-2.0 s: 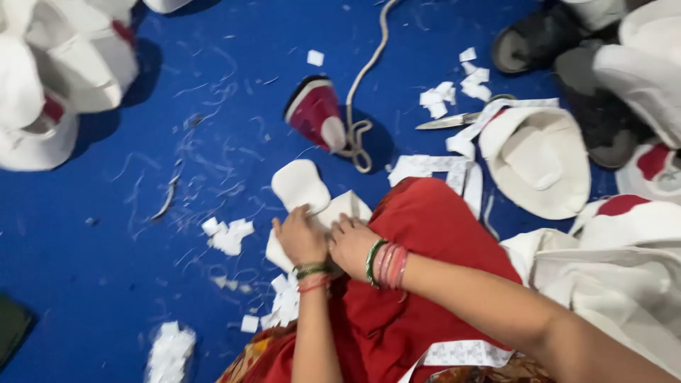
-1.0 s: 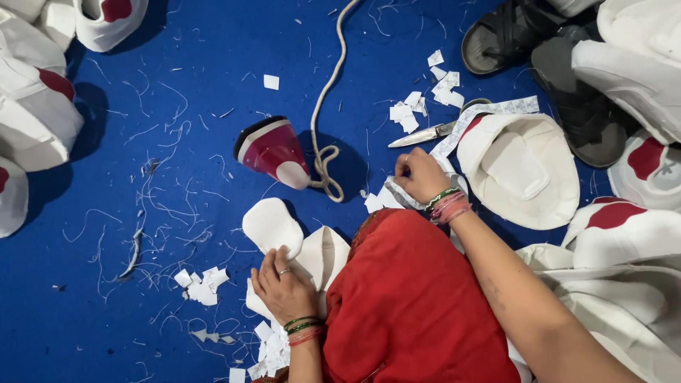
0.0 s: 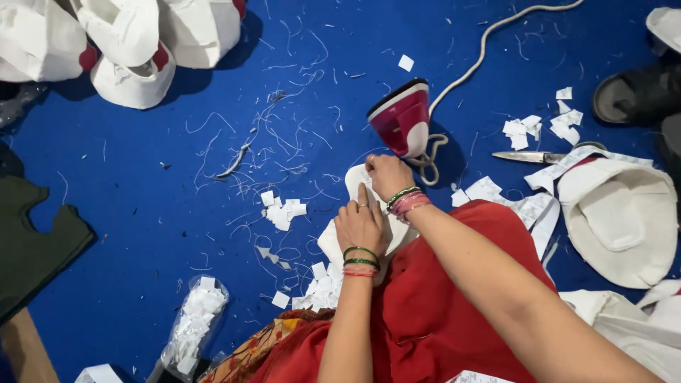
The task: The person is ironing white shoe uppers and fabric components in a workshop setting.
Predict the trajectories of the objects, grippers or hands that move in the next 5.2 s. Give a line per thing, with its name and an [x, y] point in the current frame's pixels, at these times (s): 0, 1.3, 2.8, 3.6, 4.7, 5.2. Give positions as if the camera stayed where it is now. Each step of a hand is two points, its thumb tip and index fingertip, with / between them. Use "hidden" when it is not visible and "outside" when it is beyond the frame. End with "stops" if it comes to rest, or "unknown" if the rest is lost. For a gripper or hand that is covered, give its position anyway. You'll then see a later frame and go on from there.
pink and white electric iron: [402, 119] [401, 149] [387, 163] [368, 115] [423, 136] [423, 136]
white shoe upper: [619, 221] [619, 221] [619, 221] [619, 221] [619, 221] [634, 198]
small white label: [368, 170] hidden hidden [377, 181] hidden hidden
left hand: [376, 203]/[361, 184] [383, 194]/[363, 176] [387, 208]/[379, 201] [392, 199]/[364, 176] [342, 117]/[339, 115] [332, 214]/[331, 210]
right hand: [371, 171]/[369, 170] [372, 170]/[382, 146] [362, 178]/[376, 152] [360, 131]/[383, 109] [498, 157]/[516, 141] [580, 171]/[594, 169]

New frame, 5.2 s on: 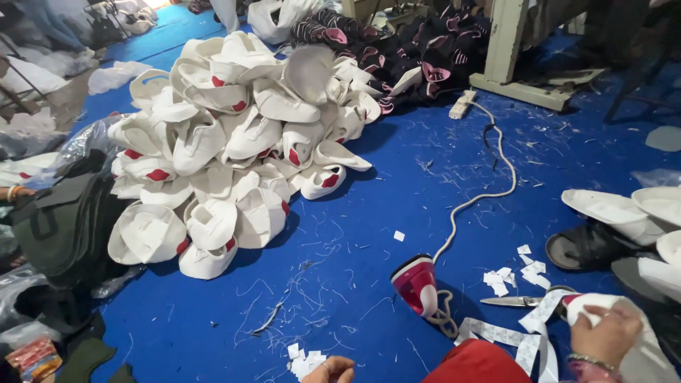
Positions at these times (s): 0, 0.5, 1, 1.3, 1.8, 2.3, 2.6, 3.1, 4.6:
white shoe upper: [623, 335] [422, 297] [353, 329] [368, 326] [365, 361] [354, 362] [345, 352] [366, 382] [365, 382]
small white label: hidden hidden hidden hidden hidden hidden hidden [279, 374] [368, 340]
left hand: [350, 368]/[349, 364] outside/[422, 350] [329, 337]/[301, 313] [365, 362]/[334, 330] [363, 357]/[356, 375] [268, 375]/[269, 367] outside [272, 375]/[276, 369] [366, 361]/[361, 342]
right hand: [580, 315]/[591, 313] [446, 311]/[458, 289] [400, 335]/[380, 324] [415, 331]/[391, 325] outside outside/[359, 374] [357, 375]/[347, 362] outside [386, 382]/[370, 342]

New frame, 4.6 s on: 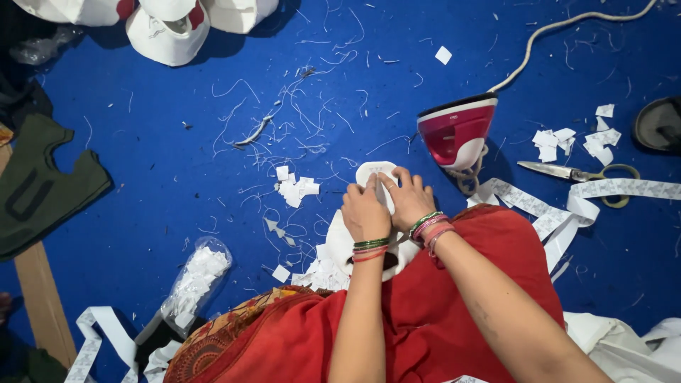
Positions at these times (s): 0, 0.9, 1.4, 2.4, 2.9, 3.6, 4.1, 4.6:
pink and white electric iron: [458, 133] [458, 106] [405, 141] [394, 155] [401, 128] [401, 155] [430, 79] [421, 100]
left hand: [374, 194]/[373, 175] [377, 199]/[376, 171] [378, 193]/[376, 169] [419, 229]/[399, 201] [423, 229]/[402, 198] [427, 217]/[385, 178] [424, 226]/[378, 180] outside
right hand: [389, 215]/[381, 176] [468, 134]/[500, 117] [389, 150]/[411, 124] [369, 166]/[389, 147] [371, 150]/[388, 124] [375, 155]/[395, 135] [428, 95]/[449, 88] [438, 145]/[461, 120]

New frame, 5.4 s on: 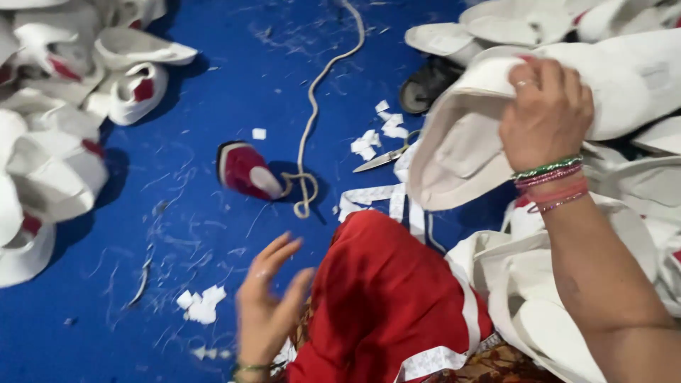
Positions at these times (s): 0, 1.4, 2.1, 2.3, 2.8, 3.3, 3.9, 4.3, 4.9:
pink and white electric iron: [248, 171] [248, 171] [248, 171] [248, 171] [248, 171] [248, 171] [248, 171] [248, 171] [233, 184]
white shoe upper: [473, 130] [281, 284] [272, 284] [272, 284] [272, 282] [275, 280] [280, 279] [287, 278] [288, 280]
small white label: hidden hidden hidden [358, 142] [329, 150] [251, 245] stops
left hand: [308, 274]/[296, 243] [259, 272]/[253, 277] [264, 275]/[260, 269] [267, 276]/[262, 269] [267, 277]/[265, 270] [267, 270]/[262, 267] [268, 265]/[259, 255] [269, 260]/[251, 244] [270, 262]/[252, 248]
right hand: [522, 106]/[516, 87] [303, 353]/[283, 324] [376, 136]/[362, 128] [367, 142]/[362, 140] [341, 150]/[339, 146] [259, 235]/[257, 234] [257, 233]/[258, 231] [263, 231]/[266, 223] [235, 195]/[242, 173]

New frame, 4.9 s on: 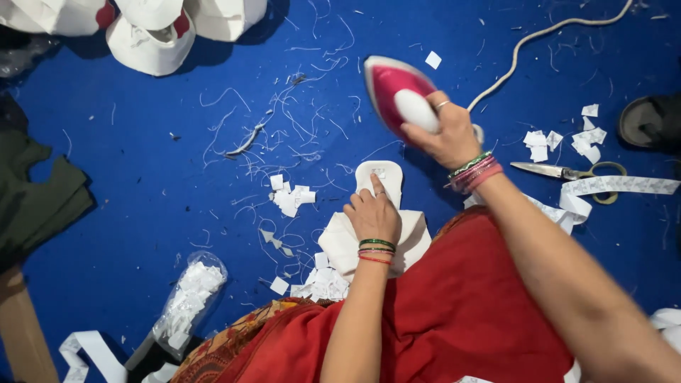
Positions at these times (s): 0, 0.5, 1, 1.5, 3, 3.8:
pink and white electric iron: [408, 103] [414, 152] [411, 144] [399, 152] [440, 99] [439, 120]
left hand: [380, 199]/[371, 175] [419, 207]/[388, 195] [420, 228]/[396, 191] [420, 230]/[397, 190] [414, 224]/[382, 186] [393, 230]/[389, 192]
right hand: [410, 119]/[427, 98] [382, 171]/[395, 149] [377, 154]/[401, 137] [368, 160]/[388, 138] [432, 112]/[453, 105] [433, 185]/[433, 177]

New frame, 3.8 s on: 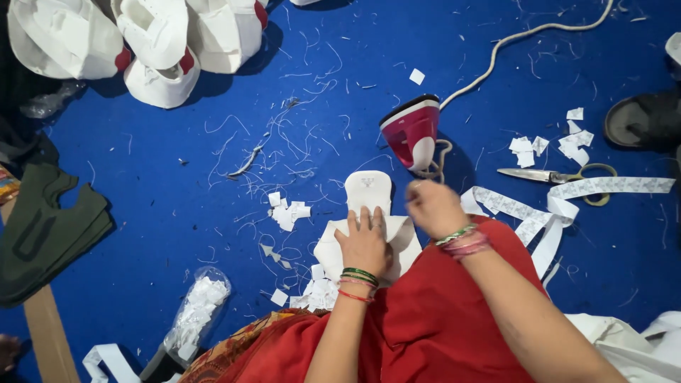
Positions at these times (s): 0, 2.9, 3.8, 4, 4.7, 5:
white shoe upper: hidden [332, 214] [369, 229] [378, 234] [348, 220] [370, 219]
left hand: [382, 243]/[376, 207] [324, 281]/[303, 246] [370, 220]/[362, 224] [366, 212]/[357, 214] [342, 214]/[334, 203] [359, 218]/[361, 209]
right hand: [417, 199]/[416, 191] [403, 222]/[386, 178] [388, 256]/[373, 239] [392, 267]/[373, 242] [357, 255]/[356, 229] [375, 260]/[376, 251]

